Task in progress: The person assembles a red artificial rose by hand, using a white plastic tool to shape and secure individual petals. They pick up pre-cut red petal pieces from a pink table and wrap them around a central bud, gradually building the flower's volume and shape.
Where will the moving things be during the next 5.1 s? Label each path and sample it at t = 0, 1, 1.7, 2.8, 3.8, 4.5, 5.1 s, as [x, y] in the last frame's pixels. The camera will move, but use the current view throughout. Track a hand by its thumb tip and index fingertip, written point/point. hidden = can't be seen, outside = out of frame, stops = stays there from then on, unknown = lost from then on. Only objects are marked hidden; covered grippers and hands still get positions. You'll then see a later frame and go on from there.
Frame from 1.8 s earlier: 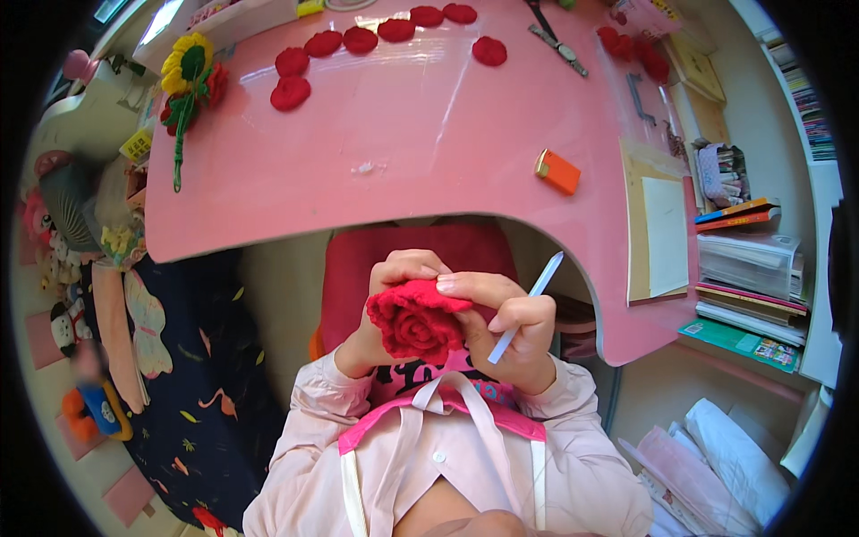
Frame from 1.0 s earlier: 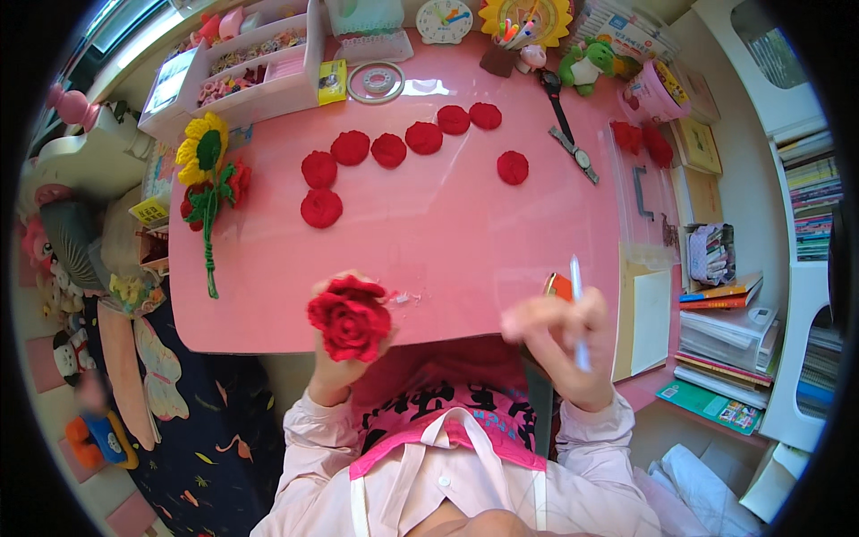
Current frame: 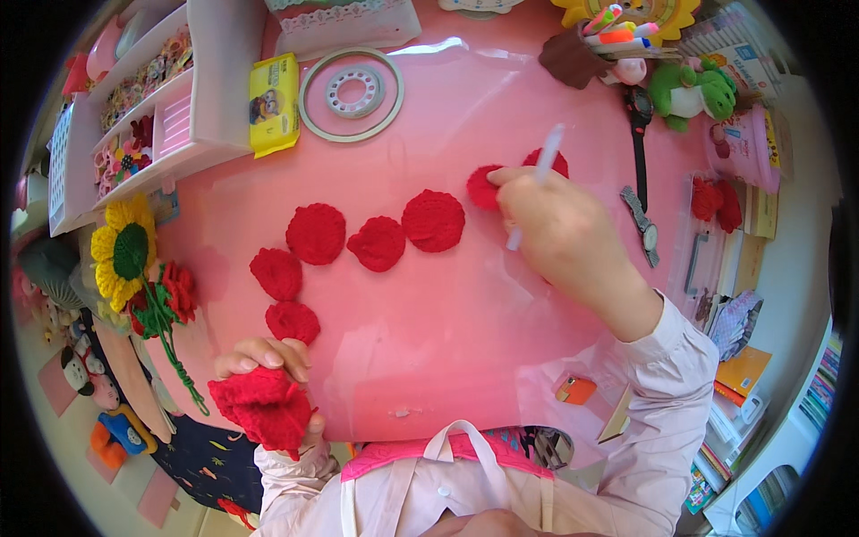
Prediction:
red crocheted rose: [263, 407] [255, 402] [260, 394] [296, 377] [366, 422] [368, 413] [376, 414]
white plastic stick: [536, 187] [568, 317] [603, 338] [645, 283] [610, 409] [514, 452] [502, 433]
red crocheted petal: [377, 243] [517, 366] [530, 319] [591, 280] [528, 408] [434, 399] [445, 384]
red crocheted petal: [486, 187] [568, 337] stops
left hand: [331, 433]/[244, 366] [314, 427]/[237, 347] [321, 400]/[256, 339] [350, 380]/[299, 334] [411, 431]/[373, 399] [424, 425]/[358, 389] [427, 424]/[361, 392]
right hand: [510, 218]/[511, 201] [550, 348]/[569, 342] [564, 354]/[575, 328] [610, 298]/[630, 296] [554, 419]/[598, 407] [432, 430]/[491, 446] [436, 424]/[485, 430]

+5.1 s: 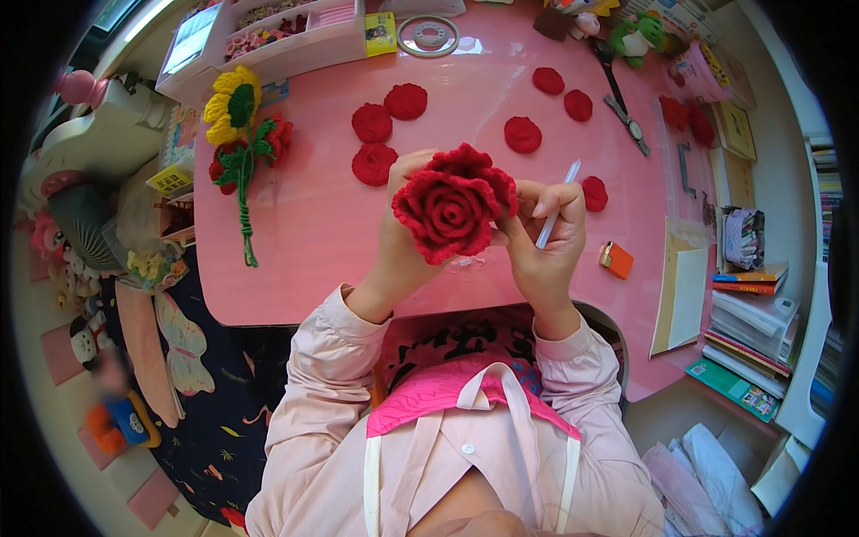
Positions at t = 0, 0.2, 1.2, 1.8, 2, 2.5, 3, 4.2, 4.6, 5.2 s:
red crocheted rose: [448, 207] [449, 204] [424, 214] [407, 212] [408, 212] [414, 206] [399, 209] [398, 201] [397, 202] [456, 219]
white plastic stick: [558, 204] [640, 202] [614, 104] [557, 70] [600, 107] [608, 120] [640, 127] [650, 198] [647, 149] [597, 184]
red crocheted petal: [502, 192] [583, 172] [616, 187] [616, 187] [616, 187] [616, 187] [616, 187] [618, 199] [607, 157] [607, 147]
red crocheted petal: [522, 134] [522, 134] [522, 134] [522, 134] [522, 134] [522, 134] [599, 149] [515, 147] stops
red crocheted petal: [548, 81] [548, 81] [548, 81] [539, 83] [564, 123] [593, 172] hidden [618, 188] [610, 150] [604, 142]
red crocheted petal: [577, 105] [577, 105] [581, 111] [580, 139] stops
left hand: [491, 234]/[442, 159] [493, 232]/[448, 160] [469, 244]/[431, 173] [453, 246]/[416, 182] [447, 240]/[422, 183] [450, 232]/[431, 183] [443, 238]/[413, 187] [438, 229]/[418, 179] [438, 228]/[408, 173] [486, 251]/[458, 174]
right hand: [502, 209]/[544, 207] [591, 191]/[620, 199] [588, 122]/[605, 109] [553, 96]/[558, 82] [583, 132]/[593, 117] [590, 150]/[595, 133] [610, 145]/[629, 136] [633, 205]/[636, 193] [615, 163]/[636, 154] [564, 212]/[584, 192]

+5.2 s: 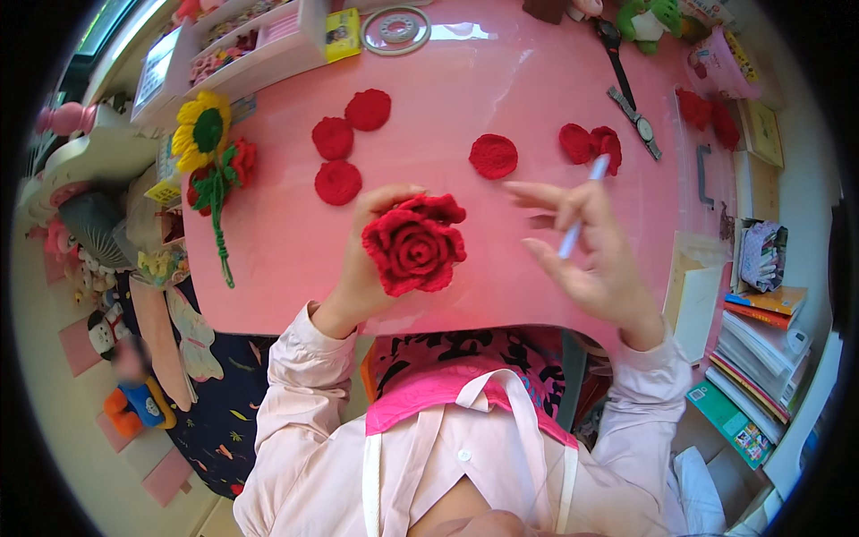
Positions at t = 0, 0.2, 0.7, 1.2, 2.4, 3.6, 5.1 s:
red crocheted rose: [415, 246] [423, 286] [467, 410] [501, 434] [525, 445] [566, 355] [391, 250]
white plastic stick: [582, 207] [517, 263] [532, 407] [555, 433] [582, 451] [627, 345] [505, 219]
red crocheted petal: [368, 110] [368, 110] [368, 110] [368, 110] [368, 110] [370, 109] [333, 187]
left hand: [450, 277]/[416, 197] [458, 302]/[423, 234] [495, 431]/[466, 393] [465, 437]/[458, 412] outside [357, 143]/[356, 102] [425, 297]/[391, 212]
right hand: [540, 238]/[565, 217] [478, 286]/[502, 276] [446, 417]/[507, 406] [475, 440]/[541, 429] [491, 457]/[558, 447] [530, 379]/[596, 355] [447, 232]/[485, 231]

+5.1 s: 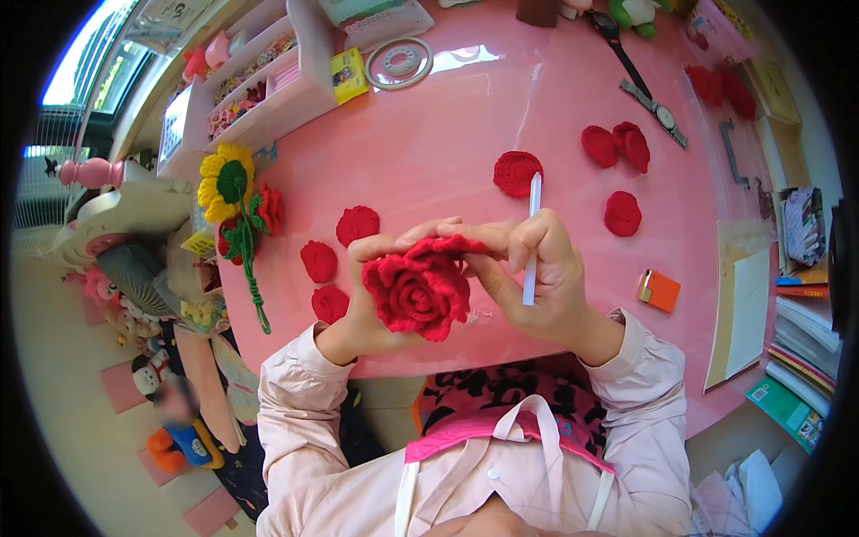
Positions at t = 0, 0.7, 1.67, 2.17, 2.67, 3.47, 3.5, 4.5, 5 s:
red crocheted rose: [417, 287] [431, 297] [424, 294] [430, 291] [426, 287] [436, 291] [440, 292] [434, 291] [431, 286]
white plastic stick: [533, 239] [544, 252] [541, 260] [532, 253] [509, 266] [541, 239] [543, 240] [567, 255] [543, 249]
left hand: [460, 333]/[412, 247] [455, 335]/[416, 278] [467, 329]/[446, 256] [468, 329]/[438, 243] [468, 307]/[412, 245] [463, 305]/[437, 236] [464, 310]/[441, 238] [466, 332]/[441, 231] [463, 325]/[426, 228]
right hand: [473, 262]/[514, 256] [476, 274]/[523, 270] [470, 289]/[522, 279] [479, 291]/[510, 271] [443, 332]/[481, 289] [472, 293]/[519, 260] [473, 285]/[521, 257] [473, 280]/[531, 270] [479, 269]/[517, 271]

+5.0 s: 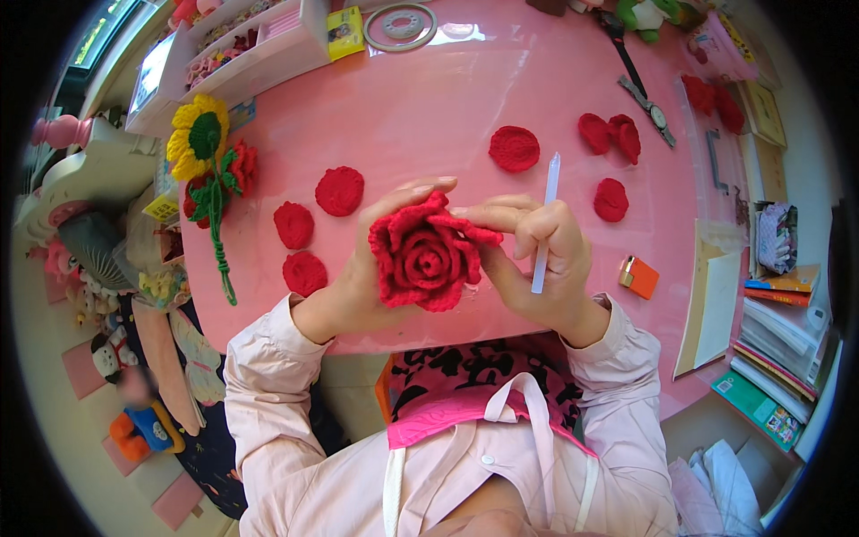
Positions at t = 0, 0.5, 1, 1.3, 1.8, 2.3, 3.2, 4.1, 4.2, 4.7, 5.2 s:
red crocheted rose: [425, 254] [430, 243] [440, 241] [434, 235] [421, 244] [418, 264] [434, 265] [430, 282] [429, 273] [425, 268] [420, 262]
white plastic stick: [546, 223] [555, 215] [563, 213] [574, 218] [552, 217] [552, 229] [547, 231] [511, 211] [521, 206] [527, 203] [517, 229]
left hand: [452, 298]/[429, 190] [448, 285]/[431, 180] [438, 296]/[419, 195] [428, 286]/[431, 179] [410, 243]/[417, 160] [410, 244]/[424, 205] [417, 247]/[431, 214] [416, 265]/[424, 227] [422, 261]/[417, 218] [419, 246]/[424, 230] [417, 231]/[421, 224]
right hand: [476, 239]/[520, 243] [489, 224]/[529, 234] [498, 221]/[534, 231] [500, 221]/[539, 233] [487, 228]/[517, 233] [472, 250]/[515, 245] [467, 252]/[506, 254] [456, 257]/[490, 228] [459, 251]/[497, 223] [456, 250]/[488, 211] [464, 259]/[463, 233]

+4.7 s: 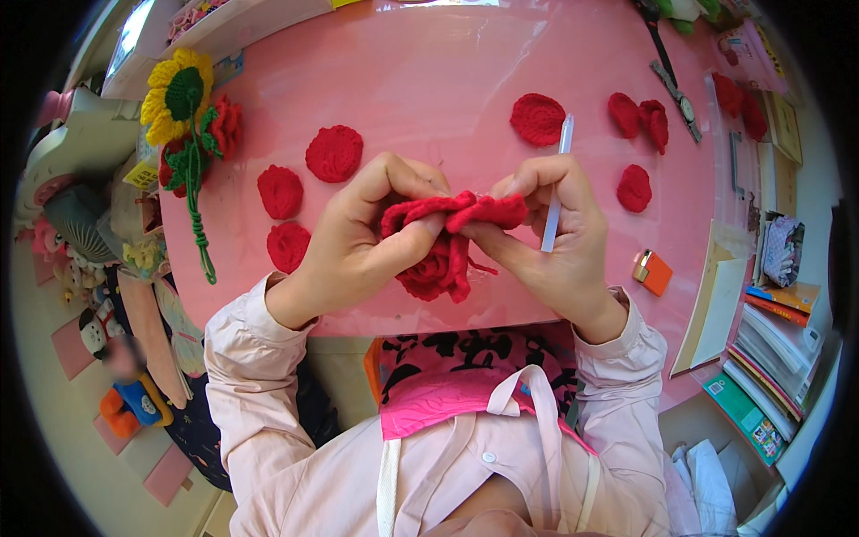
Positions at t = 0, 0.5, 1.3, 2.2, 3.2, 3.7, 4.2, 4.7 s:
red crocheted rose: [434, 250] [427, 241] [423, 244] [451, 218] [468, 233] [474, 237] [490, 230] [444, 212]
white plastic stick: [557, 184] [542, 212] [557, 205] [558, 194] [558, 194] [546, 188] [550, 153] [576, 183]
left hand: [427, 223]/[435, 204] [425, 205]/[430, 196] [405, 195]/[438, 180] [453, 295]/[453, 145] [449, 286]/[468, 167] [405, 225]/[411, 170] [409, 247]/[415, 136] [446, 284]/[444, 156]
right hand: [469, 230]/[511, 188] [476, 240]/[482, 212] [466, 239]/[477, 202] [491, 244]/[509, 159] [468, 288]/[497, 168] [475, 287]/[485, 177] [477, 291]/[503, 163] [496, 235]/[517, 164]

